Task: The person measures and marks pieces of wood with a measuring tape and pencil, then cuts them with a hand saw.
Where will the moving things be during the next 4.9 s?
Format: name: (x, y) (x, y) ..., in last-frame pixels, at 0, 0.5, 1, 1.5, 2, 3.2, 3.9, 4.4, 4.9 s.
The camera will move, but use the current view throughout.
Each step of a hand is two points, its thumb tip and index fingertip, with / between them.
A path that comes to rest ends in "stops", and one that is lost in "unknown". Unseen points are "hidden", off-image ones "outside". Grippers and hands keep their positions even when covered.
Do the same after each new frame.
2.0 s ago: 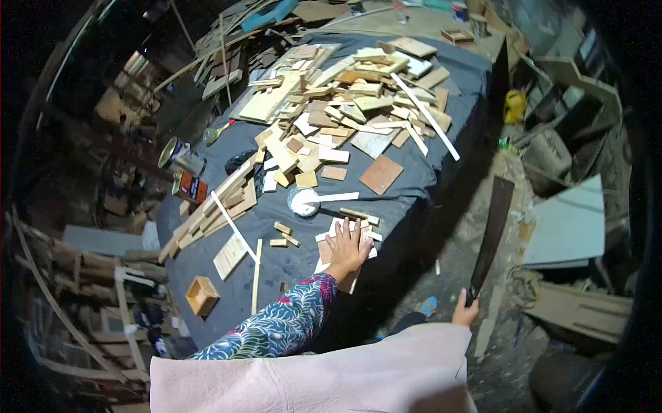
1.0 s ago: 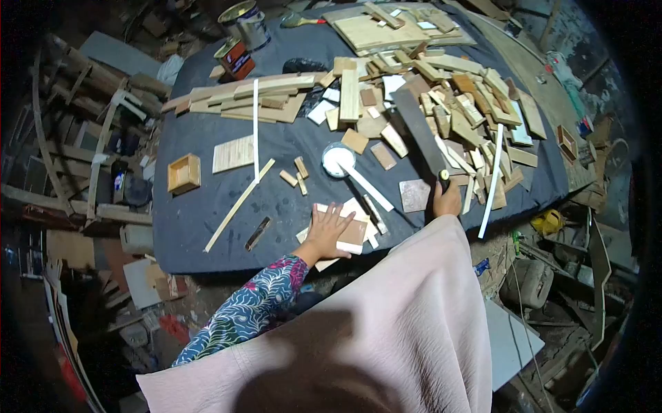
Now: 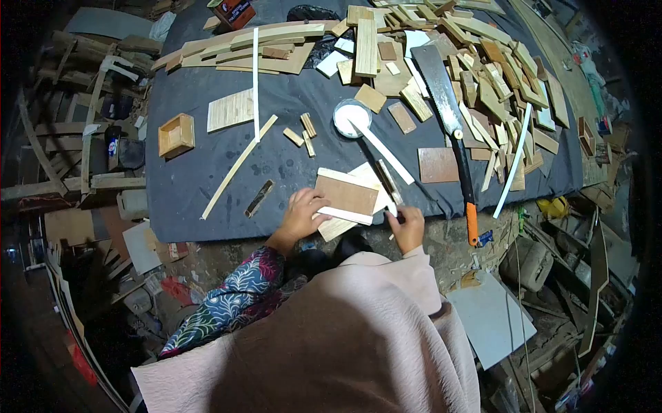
long thin pale wood strip: (238, 164) (238, 164) (238, 164) (238, 164) (238, 164) (238, 164) (234, 171) (231, 163) (205, 173)
short white wood strip: (417, 77) (414, 70) (421, 74) (416, 180) (345, 176) (340, 175) (358, 169) (389, 155) (390, 156)
small white wood offcut: (392, 208) (402, 164) (410, 121) (416, 82) stops
left hand: (328, 217)/(327, 203) (324, 215)/(327, 207) (328, 215)/(332, 208) (338, 221)/(340, 211) (324, 175)/(317, 168) (283, 168)/(276, 158) (261, 140)/(251, 136) (246, 152)/(242, 149) (210, 161)/(214, 163)
right hand: (390, 215)/(398, 210) (417, 83)/(423, 83) (422, 73)/(422, 80) (423, 193)/(426, 188) (366, 185)/(370, 178) (363, 185)/(364, 176) (378, 186)/(383, 178) (409, 178)/(416, 164) (357, 202)/(358, 197)

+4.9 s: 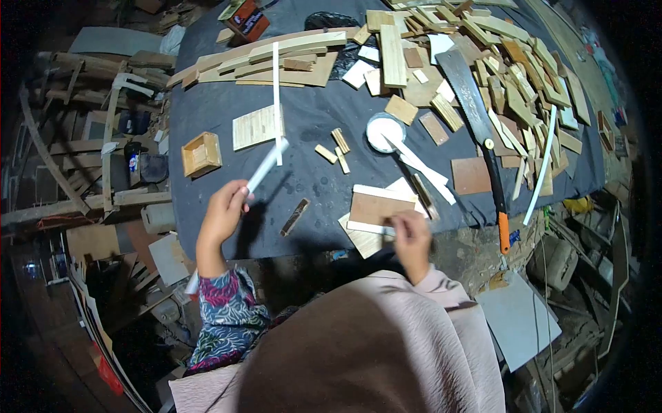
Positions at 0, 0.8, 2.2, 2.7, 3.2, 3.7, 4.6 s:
long thin pale wood strip: (240, 201) (399, 219) (425, 201) (423, 198) stops
left hand: (245, 189)/(249, 190) (343, 231)/(341, 219) (355, 187)/(352, 187) stops
right hand: (397, 223)/(398, 217) (444, 231)/(445, 226) (451, 207)/(453, 202) (413, 206)/(416, 191) stops

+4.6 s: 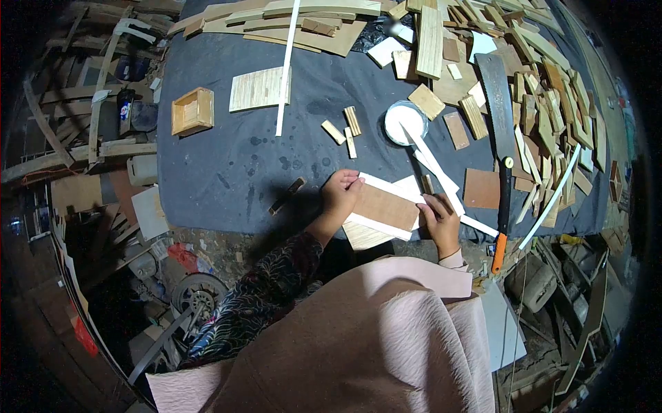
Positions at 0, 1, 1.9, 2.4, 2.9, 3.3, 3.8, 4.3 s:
left hand: (361, 180)/(356, 174) (361, 179)/(355, 172) (361, 184)/(358, 179) (361, 183)/(357, 179) (366, 192)/(358, 181) (366, 194)/(360, 184) (362, 194)/(352, 178) (401, 238)/(398, 200)

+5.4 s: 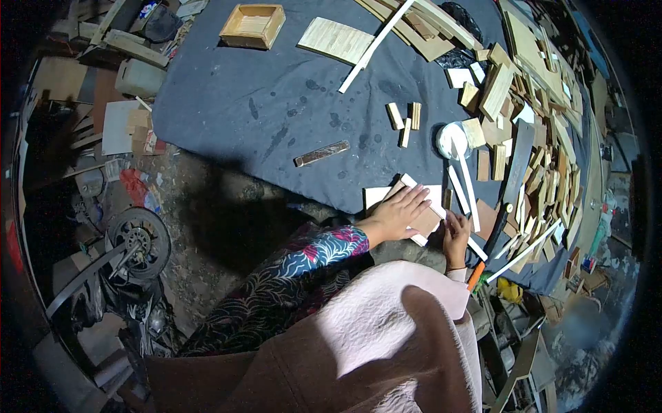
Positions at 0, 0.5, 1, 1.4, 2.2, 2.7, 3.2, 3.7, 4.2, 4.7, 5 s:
hand saw with black and orange handle: (508, 203) (508, 203) (510, 205) (512, 224) (502, 283) (456, 319) (433, 334) (428, 320) (389, 329) (420, 326) (424, 319)
brown plywood panel with white edge strips: (414, 211) (419, 214) (422, 218) (420, 219) (416, 220) (417, 219) (416, 219) (404, 231) (395, 216) stops
long thin pale wood strip: (446, 216) (455, 223) (459, 228) (457, 231) (455, 236) (452, 233) (453, 234) (426, 260) (417, 250) (416, 241) (415, 245)
right hand: (447, 222)/(448, 212) (482, 255)/(485, 252) (482, 263)/(495, 260) (485, 273)/(490, 276) (464, 324)/(469, 331) (410, 322)/(408, 323) (398, 332)/(395, 336) (395, 324)/(395, 326) (359, 316)/(357, 316) (407, 298)/(401, 296) (424, 290)/(418, 292)

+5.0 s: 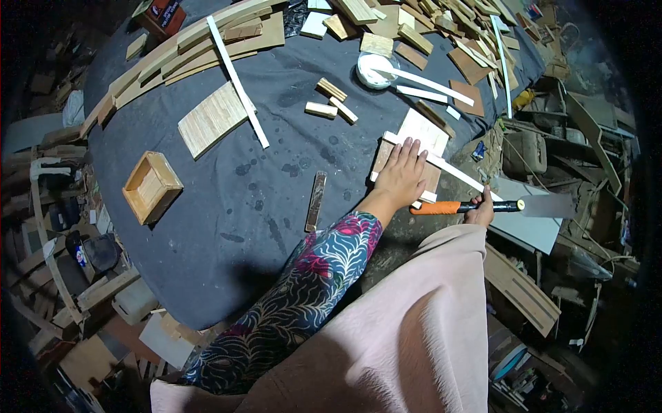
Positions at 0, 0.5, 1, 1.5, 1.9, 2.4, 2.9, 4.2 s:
hand saw with black and orange handle: (515, 205) (518, 200) (515, 200) (524, 196) (515, 197) (447, 225) (434, 222) (426, 221)
long thin pale wood strip: (445, 166) (445, 165) (444, 163) (453, 166) (460, 169) stops
right hand: (489, 185)/(487, 192) (488, 183)/(487, 190) (488, 181)/(485, 188) (489, 180)/(492, 192) (492, 196)/(487, 203) (436, 254)/(438, 253) (425, 246)/(426, 247) (418, 245)/(422, 246)

